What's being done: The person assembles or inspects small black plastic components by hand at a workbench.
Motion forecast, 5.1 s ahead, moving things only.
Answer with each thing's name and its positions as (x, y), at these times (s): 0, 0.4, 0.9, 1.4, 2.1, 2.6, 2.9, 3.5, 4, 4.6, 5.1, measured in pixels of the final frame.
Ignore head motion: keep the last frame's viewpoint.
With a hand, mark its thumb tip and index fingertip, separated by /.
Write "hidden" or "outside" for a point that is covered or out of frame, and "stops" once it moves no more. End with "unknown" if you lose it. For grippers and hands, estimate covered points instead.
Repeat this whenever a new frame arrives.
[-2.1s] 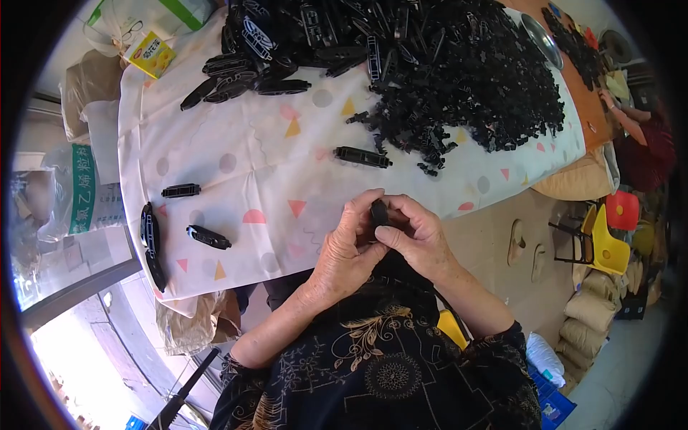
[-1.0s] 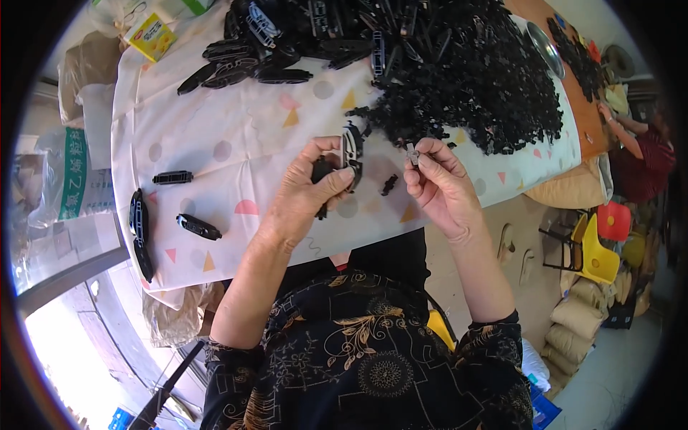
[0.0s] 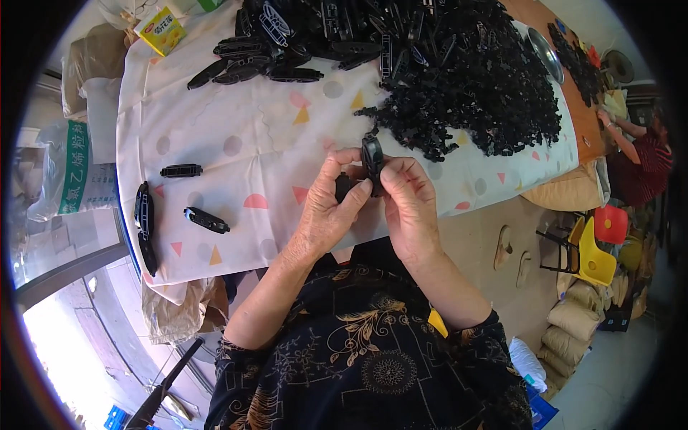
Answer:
black oblong plastic shell: (343, 188) (336, 232) (340, 229) (197, 184) stops
black oblong plastic shell: (372, 161) (344, 206) (355, 206) (311, 203) (242, 198) stops
black oblong plastic shell: (296, 74) (296, 74) (296, 74) (296, 74) (356, 161) (381, 177) (375, 173) (377, 178) (365, 191) (307, 151) (307, 151)
small black plastic clip: (388, 178) (388, 178) (388, 178) (418, 212) (400, 166) (394, 172) (390, 176) hidden hidden hidden hidden
left hand: (368, 186)/(363, 157) (358, 230)/(334, 188) (360, 231)/(349, 185) (296, 190)/(298, 167) (358, 158)/(360, 158) (375, 173)/(381, 167) (369, 171)/(378, 162) (382, 201)/(376, 169) (369, 213)/(361, 165) (349, 119)/(348, 104) (349, 126)/(339, 124)
right hand: (389, 172)/(385, 163) (349, 221)/(342, 196) (356, 220)/(354, 206) (431, 213)/(426, 198) (405, 173)/(404, 166) (402, 175)/(401, 171) (399, 176)/(397, 176) (388, 187)/(387, 169) (367, 203)/(364, 185) (388, 167)/(388, 157) (392, 140)/(398, 138)

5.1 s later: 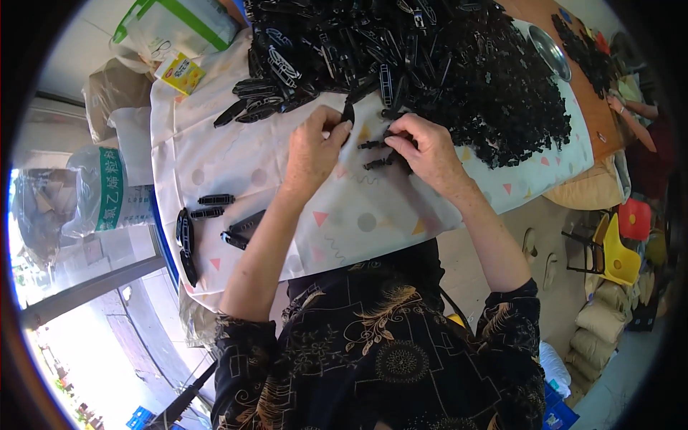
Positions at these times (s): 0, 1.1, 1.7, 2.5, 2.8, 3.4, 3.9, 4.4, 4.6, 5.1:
black oblong plastic shell: (346, 116) (380, 159) (380, 154) (367, 142) (362, 138) hidden hidden (256, 164) stops
black oblong plastic shell: hidden hidden hidden hidden hidden hidden hidden (354, 121) (358, 136) (367, 149)
small black plastic clip: (389, 135) (390, 154) hidden hidden hidden hidden hidden hidden hidden hidden
small black plastic clip: hidden hidden hidden hidden hidden hidden (403, 118) (396, 135) (378, 141) hidden
left hand: (349, 126)/(339, 124) (371, 149)/(376, 152) (369, 155)/(374, 154) (372, 177)/(364, 144) (362, 175)/(356, 131) (254, 158)/(260, 130) (353, 90)/(350, 83) (348, 127)/(347, 121) (350, 141)/(355, 130) (357, 154)/(365, 142)
right hand: (392, 139)/(397, 137) (392, 158)/(392, 156) (391, 158)/(390, 157) (373, 159)/(371, 143) (355, 163)/(355, 148) (372, 137)/(372, 131) (411, 121)/(406, 112) (401, 140)/(400, 136) (387, 145)/(380, 139) (386, 164)/(384, 157)

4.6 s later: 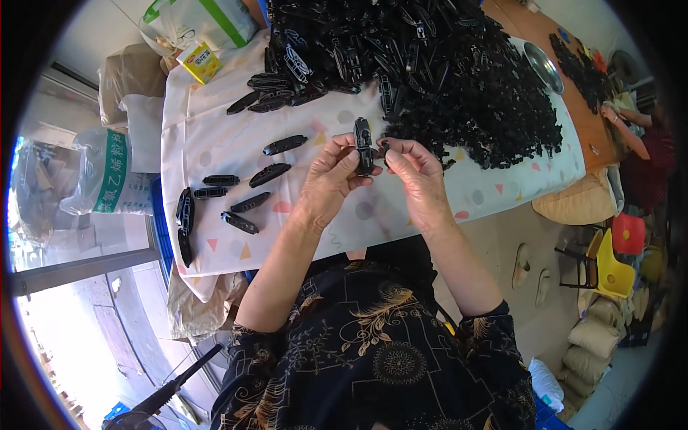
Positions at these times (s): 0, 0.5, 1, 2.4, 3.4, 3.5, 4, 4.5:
black oblong plastic shell: (285, 144) (285, 144) (285, 144) (271, 146) (210, 157) stops
black oblong plastic shell: (363, 146) (372, 158) (378, 177) hidden hidden hidden hidden hidden
black oblong plastic shell: hidden hidden hidden hidden (281, 115) (296, 122) (360, 168) (362, 166)
small black plastic clip: hidden hidden hidden hidden (370, 141) (373, 136) (387, 157) hidden
left hand: (355, 151)/(360, 140) (362, 164)/(370, 152) (373, 179)/(380, 166) (305, 159)/(311, 144) (273, 130)/(271, 123) (294, 136)/(291, 125) (354, 173)/(358, 153) (361, 174)/(363, 152)
right hand: (391, 154)/(384, 148) (390, 173)/(388, 166) (390, 188)/(393, 182) (388, 154)/(389, 138) (380, 148)/(379, 140) (377, 146)/(377, 138) (395, 158)/(392, 150) (376, 168)/(374, 169)

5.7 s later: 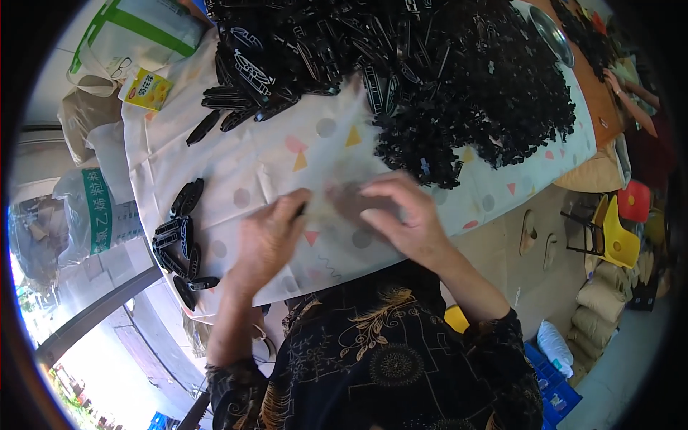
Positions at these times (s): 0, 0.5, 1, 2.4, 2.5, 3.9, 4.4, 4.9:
black oblong plastic shell: (300, 210) (211, 207) stops
black oblong plastic shell: hidden (278, 105) (324, 141) (358, 222) (358, 222) hidden (254, 220) (254, 220)
left hand: (300, 218)/(299, 195) (272, 121)/(266, 108) (328, 155)/(312, 150) (363, 227)/(353, 191) (364, 228)/(353, 191) (293, 207)/(294, 196) (240, 113)/(232, 100) (296, 197)/(290, 179)
right hand: (372, 205)/(373, 190) (432, 171)/(438, 163) (442, 152)/(444, 151) (387, 221)/(383, 225) (386, 222)/(383, 226) (427, 164)/(423, 151) (428, 146)/(423, 138) (415, 176)/(409, 171)

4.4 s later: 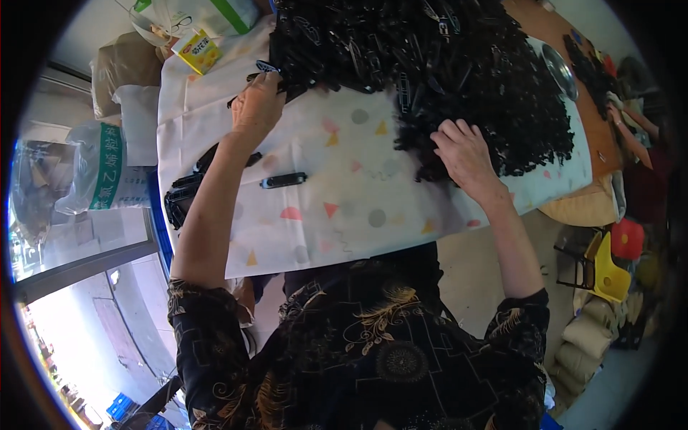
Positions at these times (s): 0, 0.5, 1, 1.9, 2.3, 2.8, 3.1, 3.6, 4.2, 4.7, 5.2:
black oblong plastic shell: hidden (324, 176) (373, 200) (398, 213) (396, 204) (394, 196) (402, 204) (400, 200) (298, 179) (276, 160) (276, 160)
black oblong plastic shell: hidden (289, 100) (289, 100) (289, 100) (289, 100) (289, 100) (289, 100) (289, 100) (289, 100) (302, 107) (315, 115)
small black plastic clip: hidden (419, 174) (411, 162) (408, 205) (406, 204) (405, 199) hidden hidden hidden hidden hidden
left hand: (282, 94)/(277, 81) (323, 172)/(319, 157) (359, 187)/(377, 174) (387, 198)/(398, 190) (388, 195)/(396, 188) (387, 193)/(395, 181) (402, 215)/(403, 184) (405, 226)/(402, 180) (287, 195)/(307, 160) (291, 99)/(286, 83) (324, 131)/(307, 120)
right hand: (443, 149)/(439, 141) (429, 172)/(425, 167) (420, 167)/(422, 159) (412, 211)/(417, 216) (411, 211)/(415, 215) (405, 210)/(411, 212) (406, 209)/(414, 200) (402, 215)/(400, 191) (430, 181)/(433, 166) (426, 159)/(429, 148) (438, 150)/(430, 146)

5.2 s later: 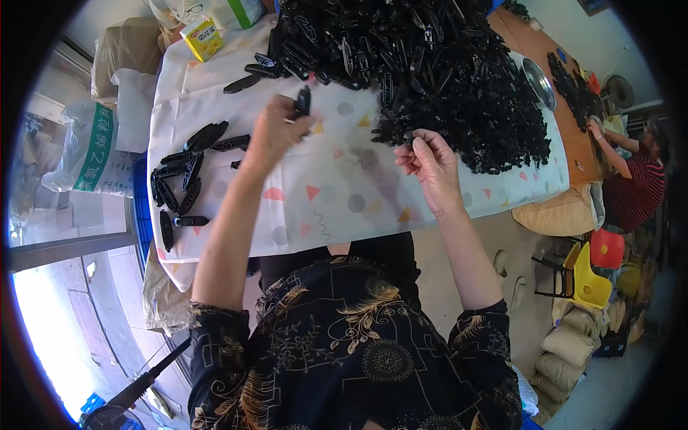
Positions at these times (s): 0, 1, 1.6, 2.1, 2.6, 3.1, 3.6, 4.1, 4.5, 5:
black oblong plastic shell: (302, 104) (351, 155) (357, 160) (341, 169) (274, 157) (274, 157) (274, 157) (274, 157) (274, 157) hidden
black oblong plastic shell: (242, 83) (242, 83) (242, 83) (242, 83) (241, 85) (364, 157) (382, 168) (378, 168) (376, 162) (318, 141)
left hand: (309, 120)/(293, 111) (368, 171)/(342, 139) (364, 186)/(355, 140) (344, 191)/(348, 161) (238, 94)/(237, 82) (369, 167)/(369, 150) (389, 188)/(380, 163) (385, 191)/(373, 161) (378, 189)/(372, 147) (309, 161)/(322, 144)
right hand: (415, 140)/(408, 137) (367, 162)/(363, 161) (359, 173)/(356, 156) (403, 174)/(406, 161) (408, 161)/(407, 153) (407, 163)/(406, 162) (393, 175)/(393, 175) (387, 178)/(387, 172) (374, 175)/(373, 160) (407, 169)/(411, 155)

